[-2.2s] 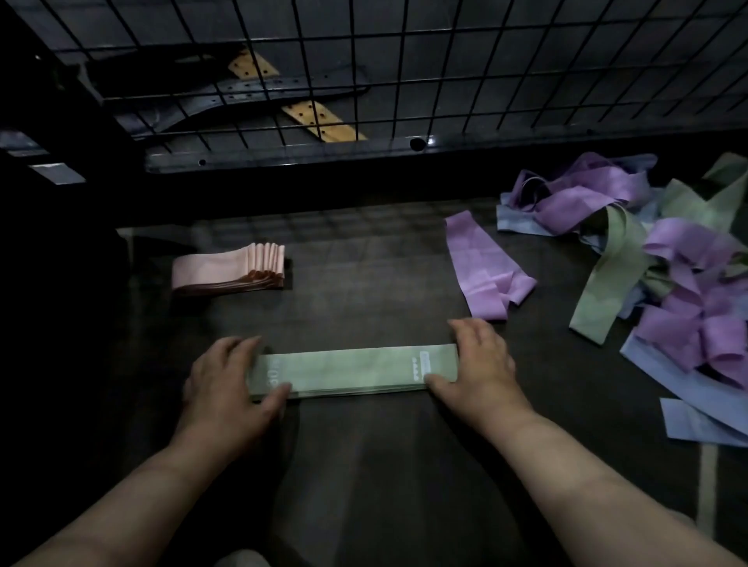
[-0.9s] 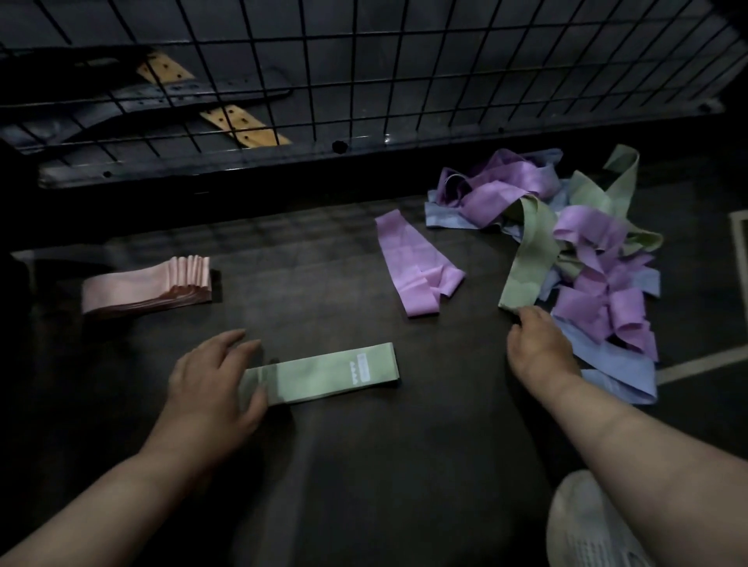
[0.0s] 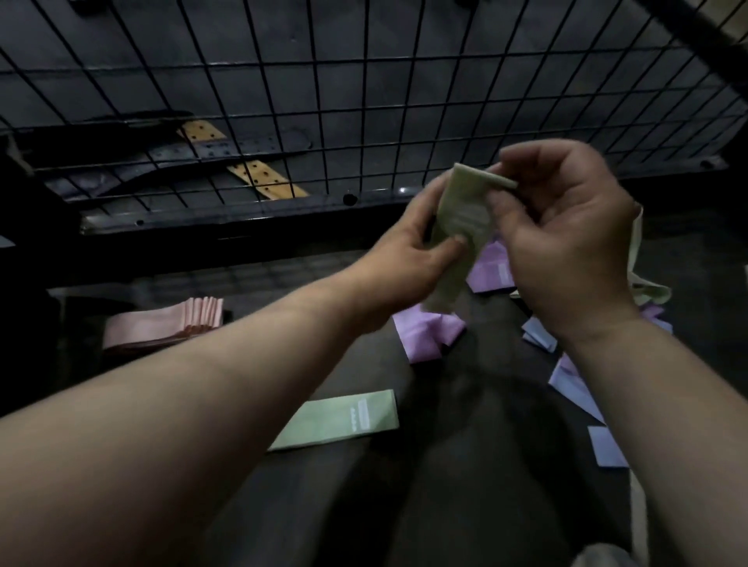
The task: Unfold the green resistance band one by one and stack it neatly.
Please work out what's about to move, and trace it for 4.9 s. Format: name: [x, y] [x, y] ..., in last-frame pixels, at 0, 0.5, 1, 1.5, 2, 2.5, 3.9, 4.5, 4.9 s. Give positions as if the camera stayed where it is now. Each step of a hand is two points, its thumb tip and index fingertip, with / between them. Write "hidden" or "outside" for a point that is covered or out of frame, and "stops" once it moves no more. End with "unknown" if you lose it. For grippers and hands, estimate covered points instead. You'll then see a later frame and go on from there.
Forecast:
green resistance band: [460, 228] [405, 261] [313, 350] [292, 418] [306, 417] [313, 411] stops
left hand: [462, 245]/[459, 185] [403, 272]/[401, 264] [271, 386]/[269, 387] [190, 423]/[184, 420] [218, 485]/[210, 406] [225, 462]/[230, 402] [251, 456]/[251, 405] [260, 465]/[261, 401] [238, 453]/[245, 438]
right hand: [497, 188]/[514, 155] [466, 188]/[468, 186] [384, 302]/[380, 299] [381, 409]/[384, 404] [362, 441]/[379, 376] [372, 430]/[361, 376] [340, 435]/[330, 385] [334, 451]/[330, 397] [359, 429]/[359, 424]

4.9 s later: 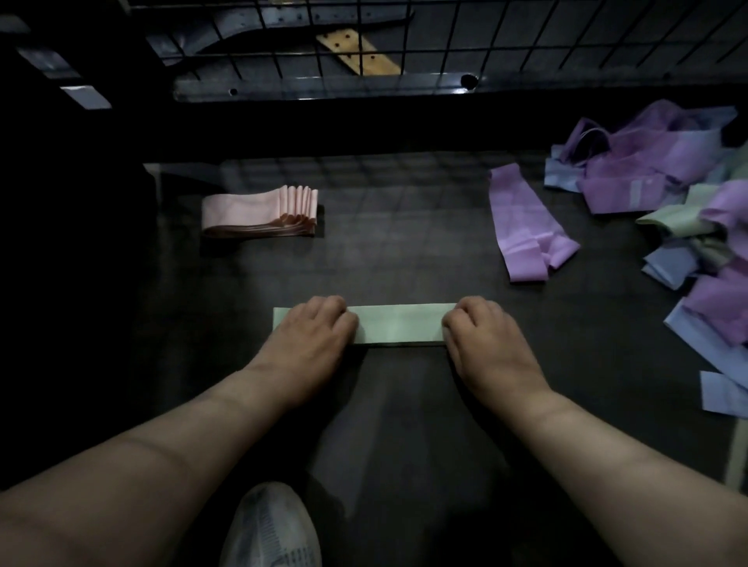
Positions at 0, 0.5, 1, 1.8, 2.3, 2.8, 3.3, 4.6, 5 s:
green resistance band: [683, 214] [683, 214] [683, 214] [683, 214] [683, 214] [683, 214] [702, 207] [704, 235] outside
green resistance band: hidden hidden hidden hidden hidden outside outside [704, 287] [713, 262]
purple resistance band: [727, 208] [727, 208] [727, 208] [727, 208] [727, 201] outside outside stops
left hand: [338, 342]/[341, 331] [339, 326]/[336, 318] outside unknown
right hand: [453, 339]/[456, 334] [473, 347]/[477, 331] outside unknown

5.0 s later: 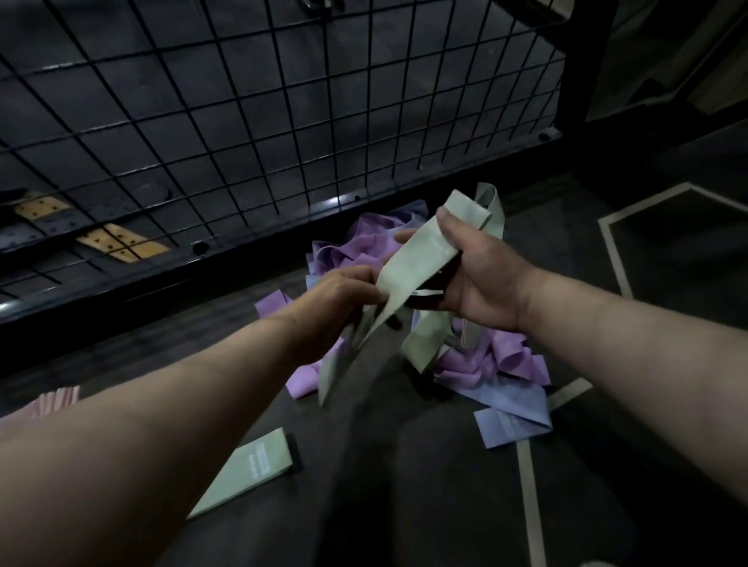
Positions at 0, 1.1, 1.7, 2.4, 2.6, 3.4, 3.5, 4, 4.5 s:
green resistance band: [407, 269] [178, 472] [180, 497] [193, 491] [186, 495] [182, 497] [183, 497] [174, 500] [177, 501]
left hand: [383, 304]/[400, 292] [67, 528]/[57, 530] [77, 533]/[63, 532] [120, 555]/[118, 492] [98, 534]/[66, 496] outside/[102, 495] outside/[108, 497] [45, 549]/[44, 540] outside/[125, 496]
right hand: [439, 211]/[397, 242] [259, 432]/[253, 438] [266, 444]/[270, 436] [269, 475]/[251, 430] [260, 455]/[289, 411] [266, 494]/[245, 425] [270, 477]/[249, 433] [278, 443]/[293, 438] [252, 493]/[227, 436]

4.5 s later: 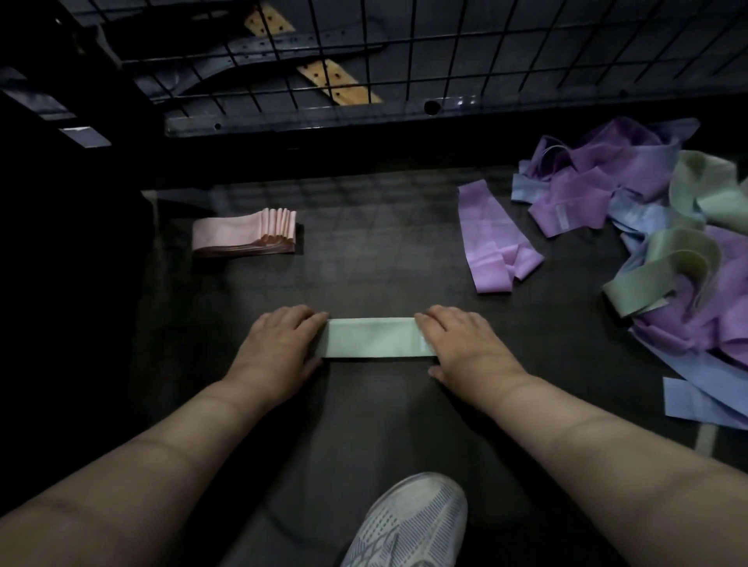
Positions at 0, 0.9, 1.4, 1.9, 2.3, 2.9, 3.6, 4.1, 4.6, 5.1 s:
green resistance band: [662, 269] [662, 269] [662, 269] [680, 251] outside [703, 234] outside hidden hidden hidden
left hand: [318, 371]/[320, 317] [263, 333]/[254, 323] [397, 291]/[383, 258] [584, 293]/[585, 266] [732, 279]/[740, 205] [734, 235]/[738, 224] [721, 128]/outside unknown
right hand: [428, 358]/[416, 302] [450, 336]/[463, 334] [529, 315]/[543, 298] [684, 277]/[685, 263] outside outside unknown

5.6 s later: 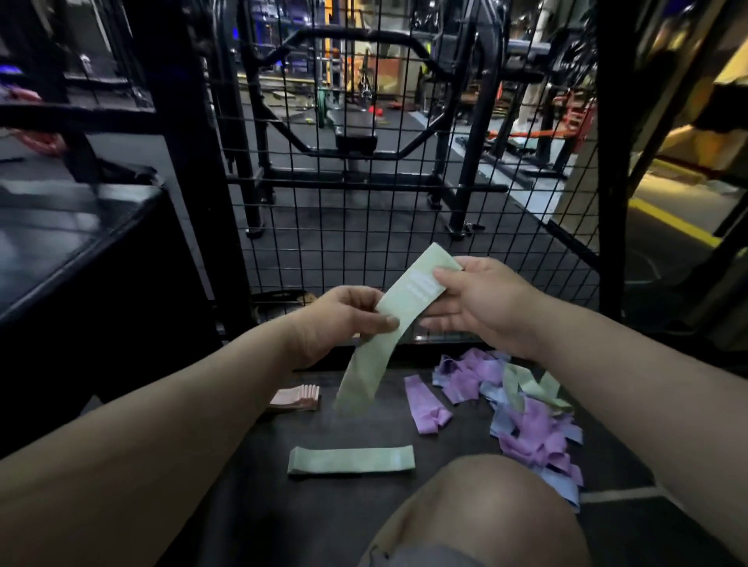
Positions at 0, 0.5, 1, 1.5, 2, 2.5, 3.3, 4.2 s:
green resistance band: [392, 318] [404, 333] [358, 401] [361, 424] [357, 424] [358, 429] [360, 421] [360, 421]
left hand: [399, 331]/[399, 324] [333, 360]/[328, 356] [294, 416]/[291, 412] [304, 440]/[301, 435] [316, 456]/[305, 429] [325, 469]/[324, 441] [335, 477]/[337, 432] [343, 462]/[336, 430]
right hand: [431, 271]/[415, 278] [489, 293]/[471, 294] [422, 414]/[419, 407] [412, 446]/[413, 441] [395, 460]/[406, 431] [395, 467]/[393, 439] [382, 473]/[379, 427] [374, 462]/[379, 432]

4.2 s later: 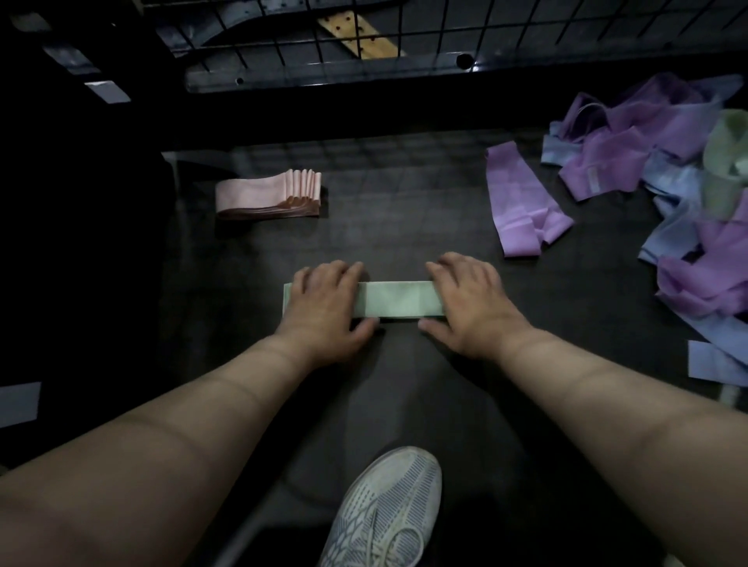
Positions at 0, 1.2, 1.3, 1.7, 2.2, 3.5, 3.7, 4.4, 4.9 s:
green resistance band: [727, 154] [727, 154] [727, 154] [727, 154] [727, 154] [660, 194] [660, 193] [628, 145] outside
left hand: [370, 313]/[356, 259] [357, 319]/[349, 298] [358, 320]/[348, 298] [470, 248]/[449, 228] [706, 212]/[699, 188] outside outside outside unknown
right hand: [423, 313]/[434, 262] [436, 306]/[423, 270] [437, 305]/[423, 268] [588, 276]/[568, 243] outside/[720, 191] outside outside outside unknown

